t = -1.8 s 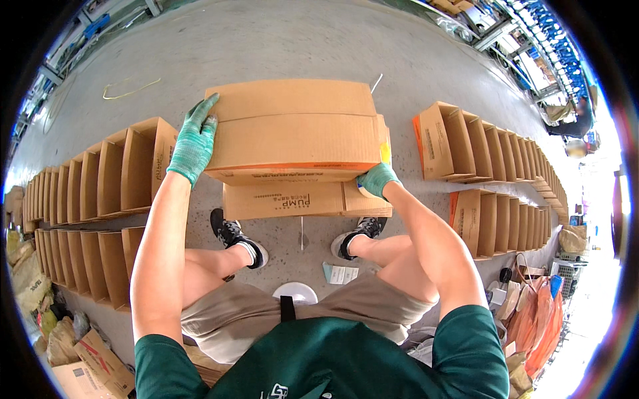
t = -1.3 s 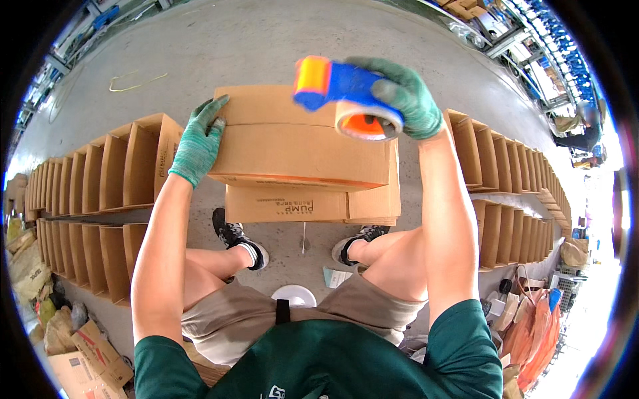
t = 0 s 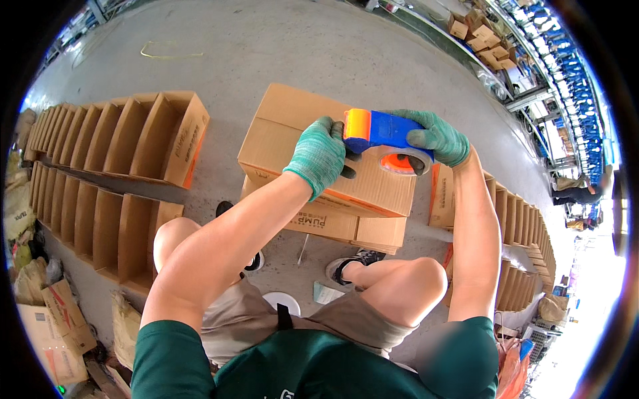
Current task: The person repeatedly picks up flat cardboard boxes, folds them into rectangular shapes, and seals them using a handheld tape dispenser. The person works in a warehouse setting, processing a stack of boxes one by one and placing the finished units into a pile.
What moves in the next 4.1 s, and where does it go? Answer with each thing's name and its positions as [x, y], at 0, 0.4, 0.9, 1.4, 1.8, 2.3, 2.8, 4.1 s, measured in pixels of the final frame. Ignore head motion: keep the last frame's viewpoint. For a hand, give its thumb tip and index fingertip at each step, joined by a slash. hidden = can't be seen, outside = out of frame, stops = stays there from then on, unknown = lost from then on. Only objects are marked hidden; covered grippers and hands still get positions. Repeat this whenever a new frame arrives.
blue and orange tape dispenser: [387, 139] [381, 141] [363, 137] [366, 134] [475, 199] [431, 190] hidden hidden
printed cardboard box: [321, 150] [321, 150] [321, 153] [323, 154] [345, 150] [362, 156] [355, 159] [341, 163]
left hand: [342, 124]/[348, 134] [250, 94]/[254, 97] [253, 111]/[254, 116] [287, 107]/[295, 98] [283, 110]/[291, 97] [294, 118]/[291, 97] [296, 120]/[293, 99] [264, 97]/[269, 105]
right hand: [406, 137]/[384, 121] [393, 146]/[381, 131] [371, 137]/[367, 126] [376, 132]/[368, 121] [482, 204]/[475, 190] [429, 196]/[423, 179] [404, 195]/[406, 184] [443, 147]/[415, 142]

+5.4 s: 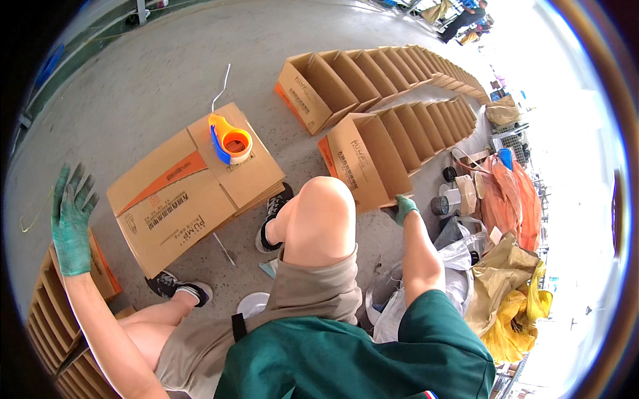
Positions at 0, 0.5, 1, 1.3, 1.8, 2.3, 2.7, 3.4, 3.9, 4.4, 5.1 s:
blue and orange tape dispenser: [231, 140] [231, 140] [224, 135] [227, 133] [229, 142] [217, 177] [217, 177] [217, 177] [217, 177] [217, 177] [210, 104]
printed cardboard box: [365, 162] [360, 161] [253, 172] stops
printed cardboard box: [195, 188] [195, 188] [186, 190] [182, 188] [124, 171] [124, 173] [113, 183] [126, 178] [135, 186] [140, 184] [136, 187]
left hand: [67, 187]/[70, 164] [105, 195]/[105, 182] [128, 228]/[128, 218] [125, 215]/[126, 211] [62, 235]/[57, 222] [70, 242]/[63, 228] [71, 247]/[65, 233] [76, 226]/[79, 207] [90, 205]/[66, 195] [87, 205]/[78, 191] [85, 208]/[76, 194]
right hand: [395, 192]/[390, 194] [345, 159]/[344, 156] [236, 159]/[227, 148] [238, 156]/[229, 148] [227, 166]/[225, 157] [177, 108]/[159, 83] [177, 110]/[163, 105] [174, 117]/[160, 118] [181, 118]/[171, 110] [189, 118]/[175, 111] [220, 117]/[216, 110]

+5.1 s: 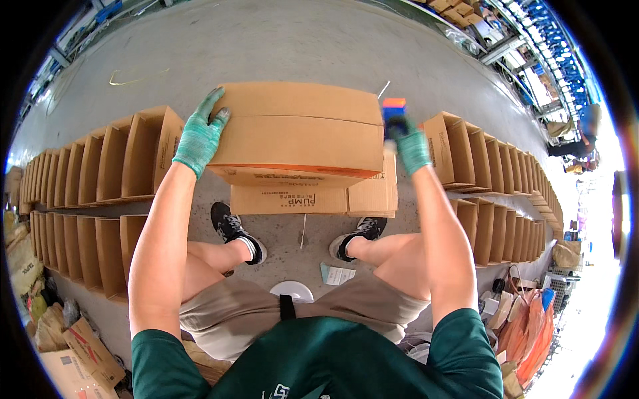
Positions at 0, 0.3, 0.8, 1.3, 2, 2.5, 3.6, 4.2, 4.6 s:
blue and orange tape dispenser: [394, 118] [357, 91] [349, 107] [345, 107] [316, 106] [320, 104] [409, 145] [395, 159] [388, 167]
left hand: [229, 109]/[225, 90] [233, 112]/[230, 91] [265, 97]/[270, 103] [294, 100]/[297, 111] [210, 116]/[215, 120] [243, 100]/[249, 92] [261, 111]/[249, 90] [252, 111]/[243, 90] [254, 109]/[243, 82]
right hand: [391, 132]/[389, 123] [385, 86]/[373, 68] [374, 101]/[357, 95] [365, 101]/[356, 94] [327, 104]/[332, 95] [332, 100]/[338, 95] [399, 152]/[399, 143] [381, 143]/[382, 133] [277, 96]/[287, 71]

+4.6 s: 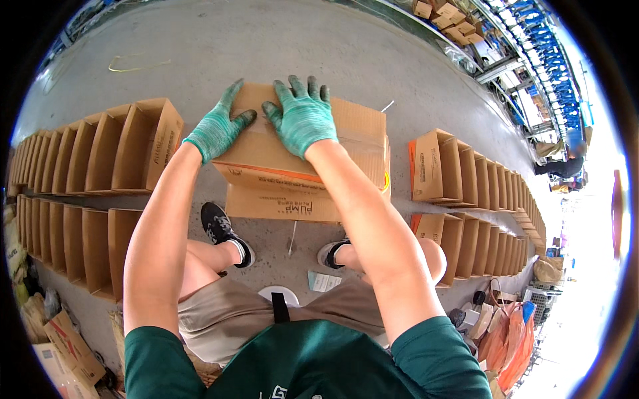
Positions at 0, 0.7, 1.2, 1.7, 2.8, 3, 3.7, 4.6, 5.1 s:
blue and orange tape dispenser: [386, 183] [386, 183] [386, 183] [386, 183] [386, 183] [386, 183] [370, 160] stops
printed cardboard box: [302, 140] [323, 92] [445, 154] [412, 244] [443, 242] [443, 244] [447, 240] stops
printed cardboard box: [292, 203] [292, 203] [292, 203] [292, 203] [292, 203] [292, 203] [305, 172] stops
left hand: [254, 113]/[244, 85] [164, 67]/[198, 62] [363, 107]/[387, 63] [308, 103]/[317, 80] [270, 126]/[268, 114] [257, 128]/[261, 118] [231, 155]/[235, 150] [233, 140]/[232, 138] [234, 143]/[239, 144]
right hand: [278, 103]/[290, 78] [478, 118]/[440, 90] [476, 225]/[484, 204] [412, 288]/[408, 285] [437, 244]/[444, 244] [447, 239]/[452, 236] [365, 188]/[356, 175] [357, 183]/[355, 163] [351, 175]/[362, 146]

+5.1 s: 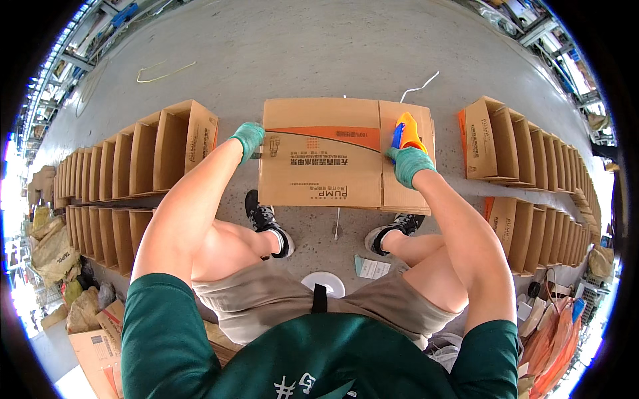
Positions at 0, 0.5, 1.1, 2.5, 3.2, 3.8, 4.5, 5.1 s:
blue and orange tape dispenser: [406, 136] [405, 136] [420, 157] [412, 179] stops
printed cardboard box: [345, 155] [344, 154] [303, 94] [297, 104] [307, 110] [324, 121] stops
left hand: [266, 132]/[271, 132] [267, 129]/[270, 132] [190, 106]/[193, 101] [220, 128]/[210, 96] [240, 112]/[225, 96] [262, 115]/[242, 86] [244, 105]/[242, 85] [242, 106]/[241, 86]
right hand: [393, 155]/[403, 122] [395, 157]/[401, 125] [399, 174]/[398, 163] [389, 100]/[375, 80] [403, 91]/[399, 79] [404, 93]/[403, 78] [387, 105]/[392, 82] [414, 156]/[407, 145]

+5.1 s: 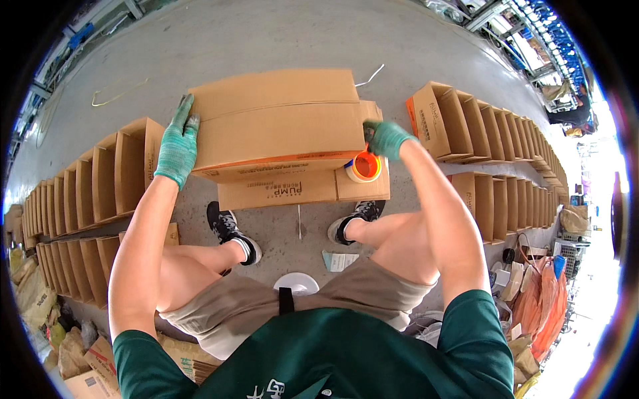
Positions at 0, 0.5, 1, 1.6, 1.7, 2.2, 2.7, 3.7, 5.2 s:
blue and orange tape dispenser: [363, 166] [379, 83] [291, 85] [293, 88] [293, 90] [280, 90] [259, 99] [430, 99] [449, 110]
printed cardboard box: [276, 125] [274, 124] [275, 124] [249, 125] [249, 125] [249, 125] [264, 127] [285, 120] [307, 108]
left hand: [196, 115]/[193, 96] [196, 116]/[194, 96] [200, 116]/[198, 96] [253, 92]/[279, 109] [262, 91]/[287, 106] [169, 114]/[177, 120] [193, 130]/[198, 132] [216, 110]/[219, 97] [363, 138]/[374, 107]
right hand: [366, 145]/[358, 136] [386, 92]/[384, 82] [319, 71]/[308, 67] [335, 75]/[339, 85] [335, 75]/[339, 85] [318, 88]/[323, 84] [299, 93]/[313, 89] [440, 98]/[438, 95] [442, 119]/[448, 113]

